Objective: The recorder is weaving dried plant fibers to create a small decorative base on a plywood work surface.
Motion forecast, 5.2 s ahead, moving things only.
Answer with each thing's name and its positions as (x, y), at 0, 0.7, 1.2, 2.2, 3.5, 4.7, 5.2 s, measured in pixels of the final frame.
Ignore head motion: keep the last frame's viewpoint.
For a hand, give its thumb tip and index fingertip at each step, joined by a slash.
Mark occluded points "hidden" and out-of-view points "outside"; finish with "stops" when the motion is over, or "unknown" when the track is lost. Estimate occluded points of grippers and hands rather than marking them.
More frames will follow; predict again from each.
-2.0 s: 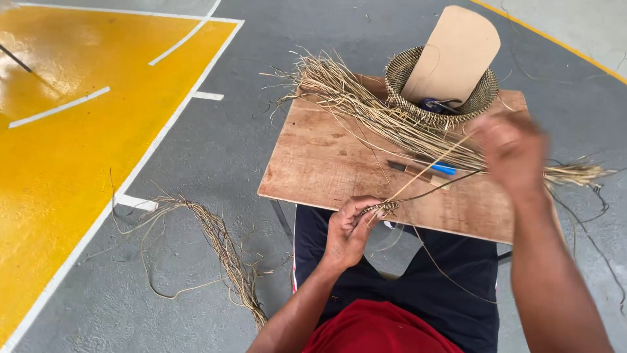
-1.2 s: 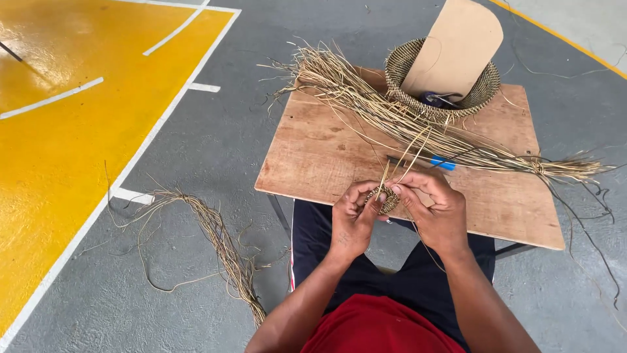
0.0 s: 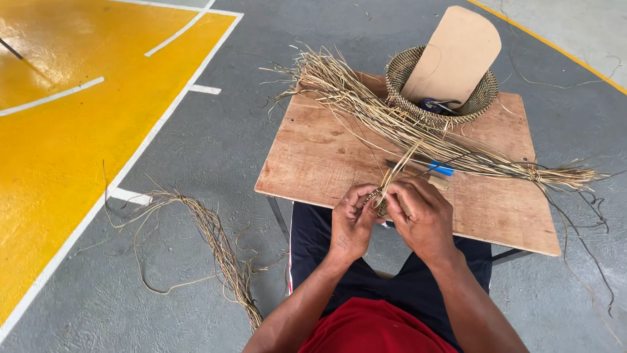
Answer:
small woven fiber disc: (377, 202) (379, 208) (378, 199) (380, 210) (395, 225) (380, 217) (382, 214)
long pale weaving strand: (402, 164) (399, 205) (388, 152) (389, 181) (443, 195) (399, 172) (383, 172)
left hand: (378, 199)/(381, 187) (378, 212)/(381, 200) (371, 194)/(372, 185) (383, 215)/(381, 208) (396, 235)/(394, 226) (378, 225)/(376, 217) (377, 219)/(378, 211)
right hand: (385, 196)/(390, 189) (400, 183)/(411, 194) (416, 200)/(417, 190) (422, 213)/(423, 204) (409, 208)/(400, 196) (416, 204)/(412, 198) (391, 201)/(393, 194)

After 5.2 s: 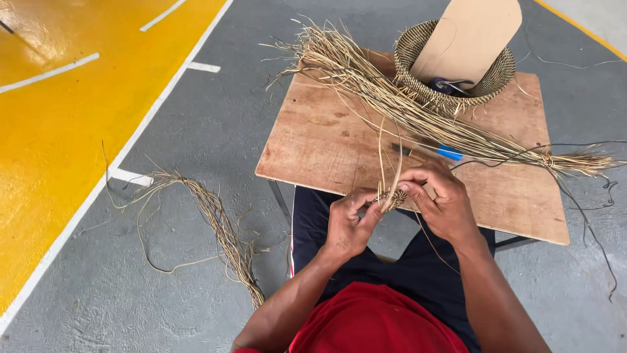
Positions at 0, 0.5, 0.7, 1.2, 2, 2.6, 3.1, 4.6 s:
small woven fiber disc: (389, 200) (389, 203) (390, 198) (386, 191) (383, 201) (391, 197) (390, 200) (379, 188)
long pale weaving strand: (392, 157) (397, 157) (392, 153) (445, 178) (419, 147) (408, 136) (419, 163) hidden
left hand: (383, 205)/(384, 197) (391, 205)/(389, 200) (389, 202)/(387, 197) (385, 196)/(383, 189) (388, 205)/(387, 194) (392, 205)/(394, 197) (394, 205)/(394, 198) (380, 185)/(379, 174)
right hand: (399, 187)/(402, 180) (386, 184)/(387, 174) (404, 189)/(403, 179) (422, 218)/(420, 208) (384, 186)/(399, 183) (401, 188)/(409, 185) (439, 119)/(443, 132) unknown

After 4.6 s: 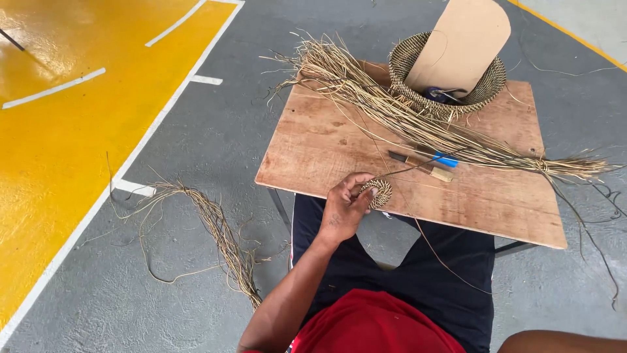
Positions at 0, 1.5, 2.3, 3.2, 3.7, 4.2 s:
small woven fiber disc: (375, 192) (384, 198) (384, 197) (381, 199) (383, 204) (378, 198)
long pale weaving strand: hidden (444, 96) (445, 89) (420, 300) (394, 336) (393, 316)
left hand: (376, 189)/(375, 178) (388, 201)/(387, 183) (388, 200)/(385, 183) (380, 203)/(379, 190) stops

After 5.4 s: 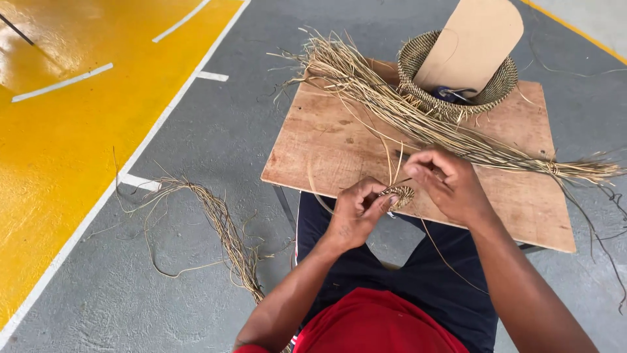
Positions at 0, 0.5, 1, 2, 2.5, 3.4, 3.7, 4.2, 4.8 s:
small woven fiber disc: (396, 196) (395, 197) (400, 206) (403, 200) (404, 208) (377, 187) (387, 193) (371, 180) (382, 188)
blue-handled awl: (450, 163) (450, 163) (450, 163) (450, 163) (450, 163) (450, 163) (450, 163) (446, 163) (438, 189)
long pale weaving strand: (387, 162) (395, 209) (407, 179) (439, 150) (420, 175) (404, 113) (370, 167) (350, 155) (349, 142)
left hand: (394, 201)/(390, 198) (396, 205)/(391, 194) (402, 212)/(397, 205) (403, 207)/(401, 202) (405, 212)/(402, 207) (376, 184)/(375, 175) (385, 189)/(387, 182) (366, 175)/(369, 171) (378, 184)/(381, 178)
right hand: (406, 181)/(403, 175) (391, 170)/(396, 160) (413, 140)/(436, 159) (474, 98)/(475, 108) (439, 135)/(446, 147) (591, 75)/(589, 73) (400, 197)/(397, 193) (453, 171)/(452, 162) (435, 167)/(439, 151)

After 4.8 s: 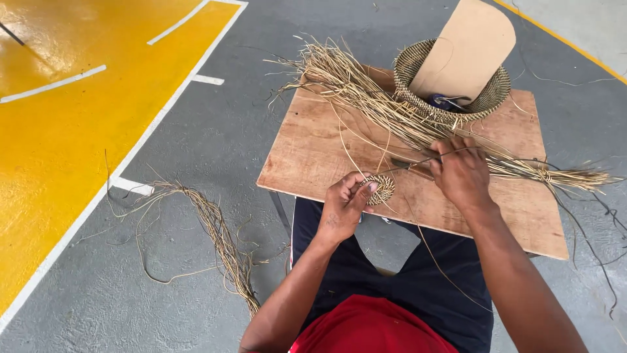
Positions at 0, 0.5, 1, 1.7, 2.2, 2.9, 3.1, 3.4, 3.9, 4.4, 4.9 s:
small woven fiber disc: (378, 188) (390, 190) (393, 198) (387, 197) (388, 200) (385, 193) (386, 196) (386, 195) (378, 188) (384, 194) (385, 194)
blue-handled awl: (433, 190) (424, 219) (412, 245) (416, 252) (418, 250) (415, 249) (414, 246) (413, 243) (415, 248) (414, 243) (416, 243)
long pale weaving strand: (345, 142) (361, 140) (371, 142) (349, 145) (359, 146) (354, 143) (358, 142) (359, 143) (386, 151) (343, 146) (345, 145)
left hand: (374, 185)/(376, 179) (387, 192)/(387, 184) (394, 203)/(397, 193) (385, 200)/(386, 190) (385, 204)/(389, 197) (384, 199)/(385, 189) (384, 202)/(384, 192) (385, 203)/(386, 192) (378, 195)/(378, 185) (382, 199)/(382, 189) (384, 201)/(386, 190)
right hand: (430, 167)/(434, 152) (417, 225)/(421, 200) (412, 229)/(404, 207) (415, 229)/(405, 205) (414, 228)/(403, 212) (412, 225)/(400, 200) (411, 223)/(400, 204) (411, 224)/(401, 208) (415, 225)/(400, 204) stops

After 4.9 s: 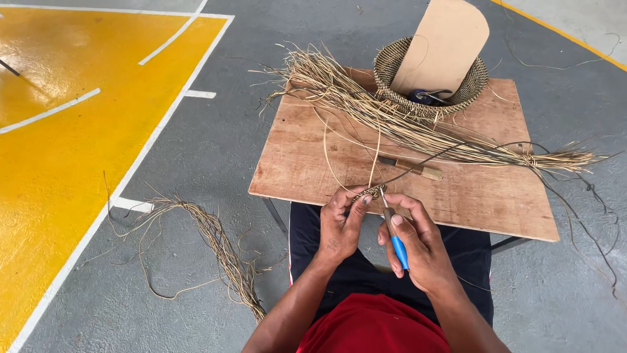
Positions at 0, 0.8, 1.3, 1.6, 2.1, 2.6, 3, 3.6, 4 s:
small woven fiber disc: (369, 193) (376, 198) (368, 195) (369, 196) (377, 200) (380, 201) (365, 188) (371, 193) (377, 196)
blue-handled awl: (396, 238) (395, 242) (399, 240) (400, 243) (405, 243) (407, 241) (409, 240) (411, 233) (445, 226)
long pale weaving strand: (327, 149) (389, 178) (370, 151) (381, 164) (392, 182) (395, 183) (335, 142) (341, 153) (426, 125)
left hand: (369, 200)/(370, 190) (368, 205)/(374, 190) (366, 201)/(365, 191) (366, 204)/(369, 194) (370, 207)/(373, 201) (374, 207)/(377, 199) (365, 193)/(366, 183) (368, 188)/(370, 188) (376, 197)/(380, 184)
right hand: (399, 218)/(386, 199) (400, 221)/(388, 203) (400, 216)/(386, 200) (403, 218)/(387, 204) (408, 219)/(391, 206) (410, 217)/(393, 206) (405, 224)/(398, 211) (387, 223)/(388, 214) (415, 210)/(413, 202)

